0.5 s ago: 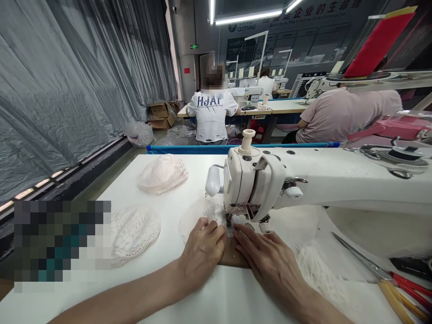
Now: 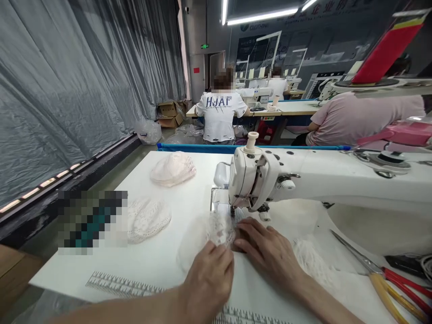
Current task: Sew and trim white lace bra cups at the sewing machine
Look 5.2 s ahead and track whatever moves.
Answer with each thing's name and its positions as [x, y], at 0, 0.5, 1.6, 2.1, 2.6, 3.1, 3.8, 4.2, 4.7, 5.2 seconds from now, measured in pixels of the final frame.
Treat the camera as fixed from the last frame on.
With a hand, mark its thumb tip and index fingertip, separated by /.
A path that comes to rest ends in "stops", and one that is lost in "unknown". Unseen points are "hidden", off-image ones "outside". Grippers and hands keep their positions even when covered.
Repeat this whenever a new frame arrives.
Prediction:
white lace bra cup: [206, 236] [215, 297] outside outside outside outside outside outside outside outside
left hand: [229, 262]/[232, 269] [233, 259]/[228, 249] outside outside outside outside outside outside outside outside
right hand: [241, 237]/[239, 229] [242, 283]/[234, 254] outside outside outside outside outside outside outside outside

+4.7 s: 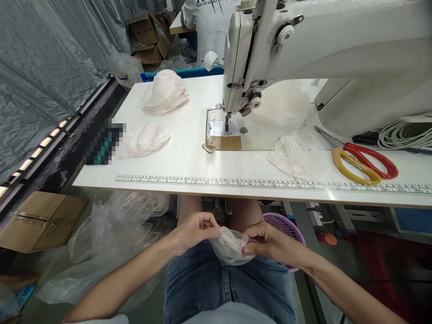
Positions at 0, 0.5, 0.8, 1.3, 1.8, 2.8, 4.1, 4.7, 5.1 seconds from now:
white lace bra cup: [232, 246] [229, 237] [227, 235] [214, 227] [215, 158] [215, 150] [216, 141] [215, 135] [212, 120]
left hand: [227, 231]/[218, 233] [229, 239]/[227, 232] [229, 241]/[225, 236] [215, 211]/[214, 218] [225, 136]/[221, 140] [229, 133]/[227, 134] [221, 135]/[227, 129] [218, 131]/[223, 127] [217, 135]/[217, 144]
right hand: [241, 250]/[243, 256] [230, 235]/[239, 244] [230, 233]/[238, 242] [218, 217]/[231, 227] [251, 139]/[234, 138] [245, 143]/[232, 147] [234, 146]/[228, 138] [233, 147]/[227, 136] [233, 143]/[228, 137]

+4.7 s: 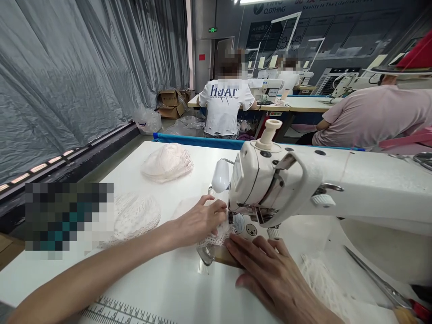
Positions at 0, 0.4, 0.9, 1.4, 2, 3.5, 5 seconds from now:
white lace bra cup: [213, 234] [211, 215] [210, 213] [207, 209] [203, 238] outside [193, 244]
left hand: [218, 226]/[225, 222] [216, 240]/[214, 253] [216, 242]/[213, 254] [216, 235]/[216, 244] [202, 240]/[214, 231] outside [217, 229]/[214, 218]

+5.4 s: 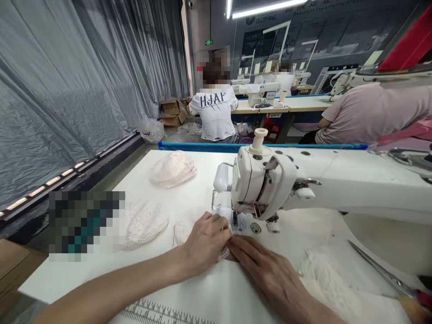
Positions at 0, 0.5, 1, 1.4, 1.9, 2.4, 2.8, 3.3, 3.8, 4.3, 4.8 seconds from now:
white lace bra cup: [192, 234] [196, 227] [200, 211] [202, 207] [203, 206] [204, 205] [203, 199] [200, 224] hidden hidden hidden
white lace bra cup: hidden hidden hidden hidden hidden hidden hidden hidden [369, 316] hidden outside
left hand: [227, 231]/[227, 237] [231, 239]/[230, 238] [234, 225]/[232, 225] [233, 223]/[233, 224] [233, 228]/[237, 235] [230, 222]/[234, 228] [229, 217]/[234, 220] [207, 246]/[226, 241] unknown
right hand: [250, 255]/[227, 243] [253, 255]/[238, 256] [254, 246]/[236, 239] [254, 247]/[236, 238] [252, 251]/[238, 250] [245, 249]/[236, 241] [245, 244]/[238, 236] outside outside unknown

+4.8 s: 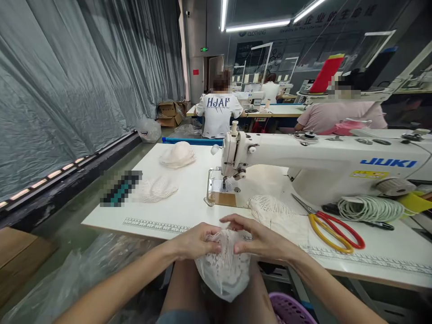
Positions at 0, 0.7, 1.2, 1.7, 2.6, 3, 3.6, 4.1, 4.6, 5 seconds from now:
white lace bra cup: [225, 263] [226, 277] [225, 254] [233, 228] [229, 236] [225, 222] [229, 209] [227, 199] [226, 195] [230, 192]
left hand: [231, 250]/[231, 249] [230, 263]/[223, 258] [220, 226]/[218, 231] [226, 212]/[225, 217] [225, 215]/[220, 218] [210, 208]/[202, 210] [223, 199]/[227, 200] [221, 191]/[225, 194] [221, 190]/[224, 191] [222, 200]/[221, 204]
right hand: [233, 250]/[225, 228] [230, 244]/[244, 257] [236, 221]/[243, 230] [262, 182]/[258, 182] [229, 208]/[236, 218] [228, 199]/[236, 207] [237, 191]/[231, 191] [229, 195]/[232, 194] [230, 197]/[231, 192] [227, 210]/[228, 207]

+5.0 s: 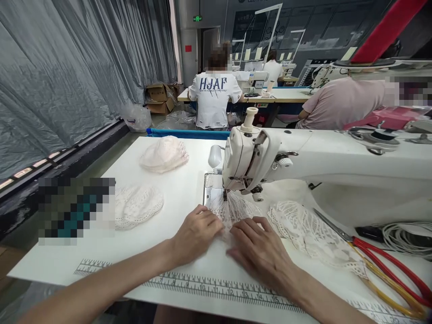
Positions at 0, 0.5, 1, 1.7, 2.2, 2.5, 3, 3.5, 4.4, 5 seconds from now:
white lace bra cup: [233, 214] [236, 212] [235, 215] [234, 215] [231, 207] [224, 196] [221, 191] [220, 190] [208, 214] [198, 232]
left hand: [222, 228]/[220, 233] [232, 227]/[228, 224] [225, 230]/[227, 235] [225, 232]/[229, 234] [227, 230]/[227, 228] [225, 210]/[227, 207] [223, 207]/[227, 207] [223, 208]/[224, 213] [193, 246]/[203, 244] [195, 269]/[194, 272]
right hand: [230, 249]/[231, 237] [244, 229]/[238, 233] [246, 242]/[234, 245] [246, 243]/[232, 245] [232, 259]/[231, 223] [229, 228]/[228, 202] [232, 238]/[230, 208] [233, 238]/[230, 215] [223, 240]/[222, 227] [254, 196]/[258, 190]

